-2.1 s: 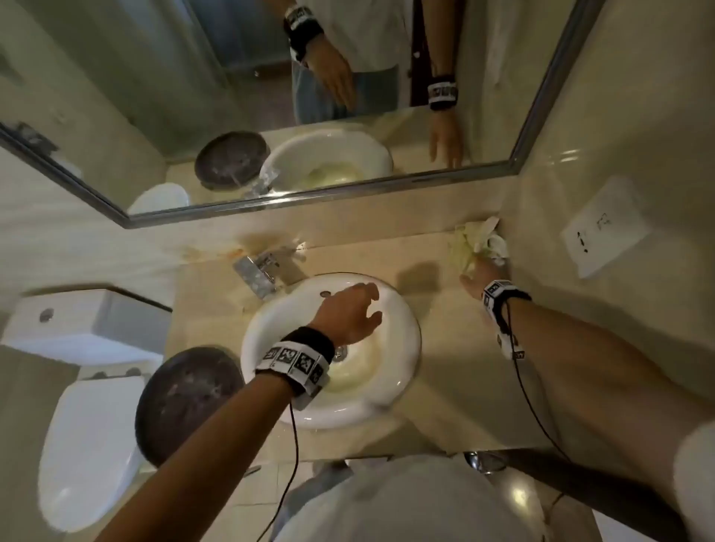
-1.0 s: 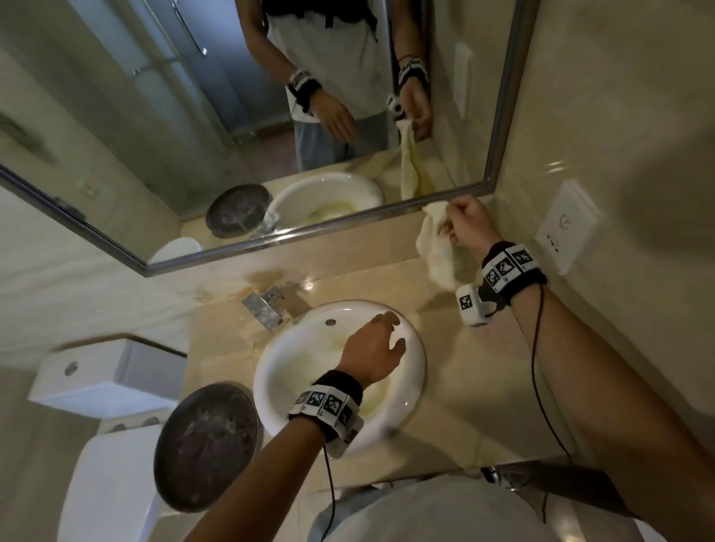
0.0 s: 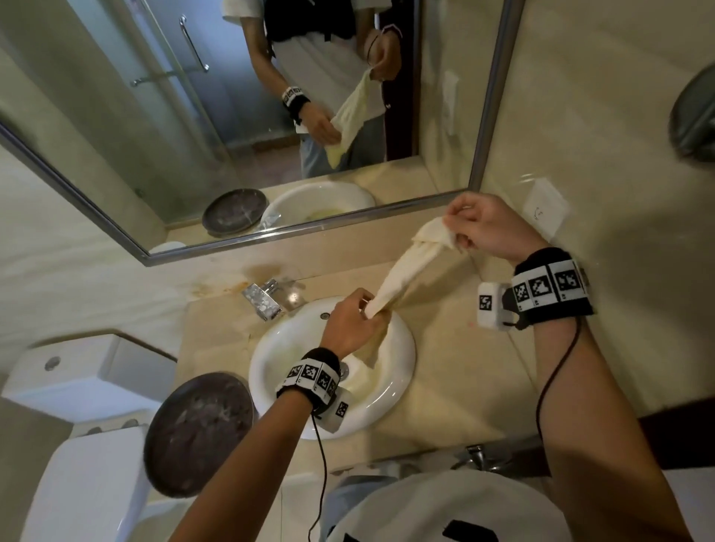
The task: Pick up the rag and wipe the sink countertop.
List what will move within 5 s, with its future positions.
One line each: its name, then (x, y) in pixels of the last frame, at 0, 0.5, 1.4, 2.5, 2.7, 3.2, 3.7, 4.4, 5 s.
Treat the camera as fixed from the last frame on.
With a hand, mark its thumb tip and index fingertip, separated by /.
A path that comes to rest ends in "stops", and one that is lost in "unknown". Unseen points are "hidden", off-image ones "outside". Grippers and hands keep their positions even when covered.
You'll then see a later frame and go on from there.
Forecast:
pale yellow rag: (404, 272) (432, 338) (440, 382) (495, 376) (491, 376) (446, 350) (444, 358) (437, 331) (431, 302)
left hand: (389, 311)/(378, 306) (420, 352)/(433, 332) (413, 423)/(432, 398) (467, 415)/(485, 397) (460, 423)/(477, 396) (421, 388)/(435, 371) (409, 395)/(422, 376) (423, 374)/(428, 365) (422, 329)/(426, 322)
right hand: (447, 219)/(447, 222) (434, 345)/(437, 336) (431, 397)/(444, 369) (487, 387)/(511, 374) (481, 390)/(513, 372) (435, 363)/(469, 335) (432, 371)/(473, 351) (429, 338)/(465, 319) (424, 307)/(460, 292)

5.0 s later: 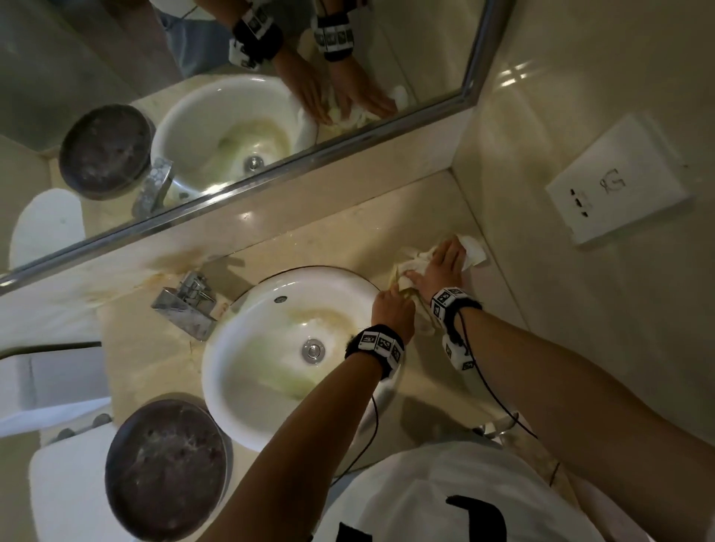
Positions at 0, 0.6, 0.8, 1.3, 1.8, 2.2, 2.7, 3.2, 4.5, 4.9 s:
pale yellow rag: (414, 268) (411, 261) (403, 272) (376, 291) (433, 336) (504, 348) (498, 335) (437, 304) (419, 237) (473, 269)
left hand: (408, 310)/(411, 295) (399, 298)/(401, 295) (390, 315)/(398, 299) (369, 299)/(367, 310) (439, 352)/(427, 342) (501, 376)/(483, 339) (459, 369)/(486, 332) (412, 345)/(421, 307) (394, 296)/(423, 255) (437, 316)/(468, 283)
right hand: (405, 272)/(449, 243) (403, 266)/(437, 232) (402, 264)/(414, 250) (375, 296)/(379, 274) (441, 340)/(453, 334) (518, 356)/(529, 354) (477, 346)/(492, 339) (425, 330)/(442, 287) (426, 253)/(431, 229) (464, 301)/(481, 271)

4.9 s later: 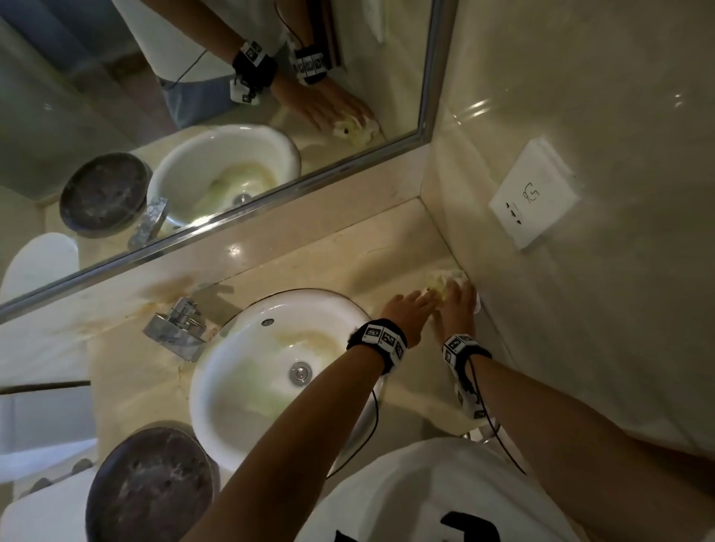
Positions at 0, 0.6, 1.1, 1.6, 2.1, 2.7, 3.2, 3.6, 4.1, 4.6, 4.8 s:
pale yellow rag: (444, 283) (411, 262) (349, 245) (318, 266) (384, 263) (368, 271) (321, 257) (283, 264) (252, 279) (283, 273) (326, 249)
left hand: (413, 326)/(439, 294) (394, 306)/(409, 270) (338, 293)/(347, 258) (312, 310)/(319, 278) (374, 305)/(385, 272) (352, 310)/(367, 294) (315, 305)/(322, 281) (282, 303)/(289, 285) (256, 317)/(259, 291) (280, 305)/(292, 282) (322, 287)/(332, 260)
right hand: (439, 314)/(452, 285) (413, 279)/(416, 250) (355, 263)/(354, 229) (329, 274)/(315, 252) (404, 280)/(396, 253) (373, 298)/(372, 270) (326, 283)/(319, 265) (300, 285)/(281, 270) (275, 295)/(254, 282) (303, 292)/(292, 269) (335, 269)/(335, 247)

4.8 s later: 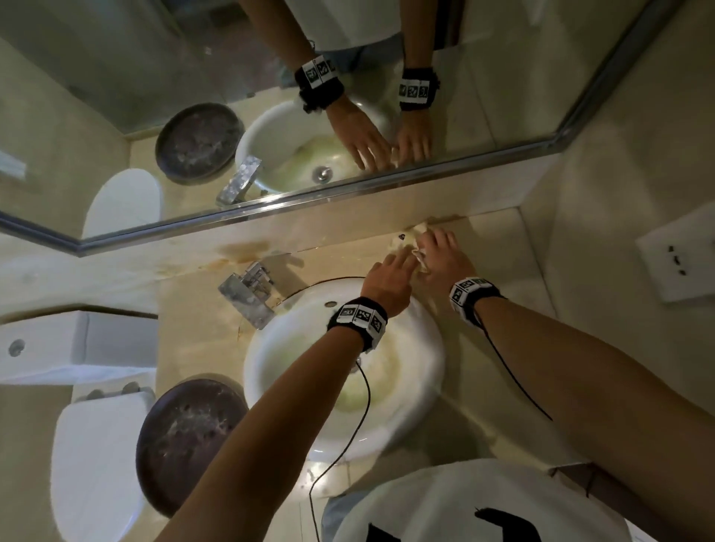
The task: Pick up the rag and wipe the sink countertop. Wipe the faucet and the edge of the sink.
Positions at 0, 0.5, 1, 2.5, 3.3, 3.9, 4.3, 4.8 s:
pale yellow rag: (412, 246) (459, 251) (430, 246) (334, 261) (287, 280) (292, 275) (282, 297) (273, 356)
left hand: (400, 284)/(416, 258) (442, 281)/(454, 248) (406, 279)/(429, 249) (261, 374)/(261, 334) (264, 376)/(262, 337) (254, 377)/(263, 338) (251, 375)/(261, 338) (276, 377)/(269, 340)
right hand: (416, 268)/(421, 245) (468, 272)/(475, 243) (445, 269)/(436, 245) (329, 280)/(338, 250) (288, 295)/(284, 272) (299, 291)/(293, 271) (281, 313)/(281, 302) (266, 361)/(271, 349)

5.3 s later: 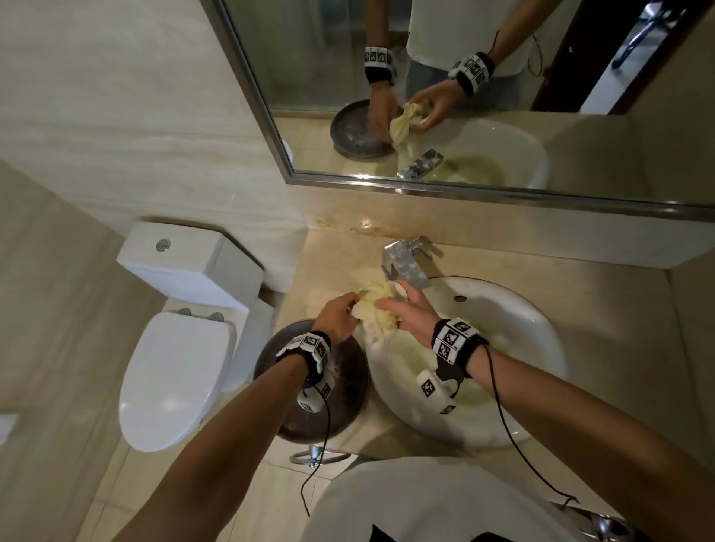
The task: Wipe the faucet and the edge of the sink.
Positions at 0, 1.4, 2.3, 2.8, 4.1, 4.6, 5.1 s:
pale yellow rag: (377, 307) (394, 288) (363, 304) (350, 307) (339, 259) (342, 249) (336, 250)
left hand: (357, 317)/(362, 307) (385, 307)/(388, 290) (337, 316)/(338, 312) (342, 333)/(346, 315) (325, 281)/(328, 256) (334, 266)/(338, 247) (333, 258)/(316, 243)
right hand: (374, 304)/(382, 285) (416, 297)/(425, 268) (373, 331)/(372, 303) (364, 341)/(358, 313) (340, 271)/(354, 248) (343, 270)/(356, 248) (346, 283)/(350, 260)

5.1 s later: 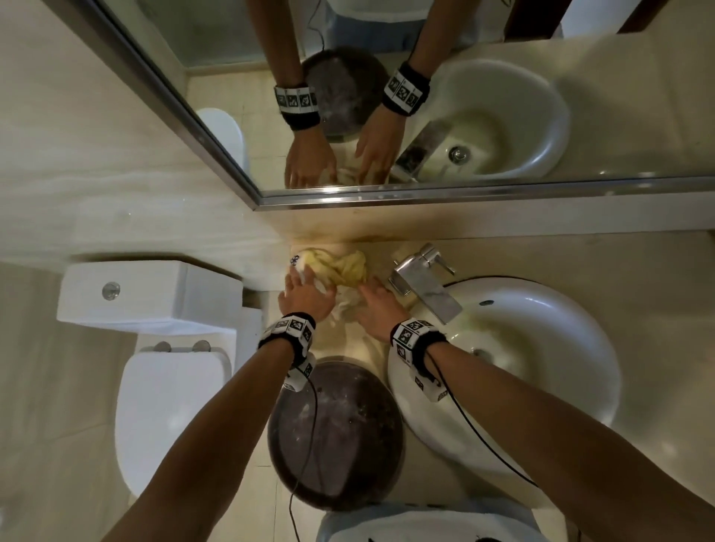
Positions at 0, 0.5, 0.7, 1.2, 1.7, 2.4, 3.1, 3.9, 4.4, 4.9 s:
pale yellow rag: (333, 272) (334, 263) (357, 266) (395, 254) (385, 252) (320, 264) (376, 249) (377, 253) (409, 244) (427, 246)
left hand: (331, 282)/(305, 263) (337, 284)/(324, 271) (356, 277)/(342, 257) (385, 280)/(393, 245) (385, 285)/(391, 256) (327, 285)/(316, 253) (378, 265)/(379, 241) (357, 288)/(357, 253) (391, 269)/(400, 241) (378, 272)/(398, 247)
right hand: (355, 315)/(353, 283) (363, 312)/(360, 287) (375, 314)/(373, 300) (409, 335)/(418, 339) (466, 306)/(467, 308) (454, 303)/(467, 305) (459, 303)/(468, 281) (446, 281)/(424, 236) (440, 270)/(424, 243) (468, 263)/(456, 248)

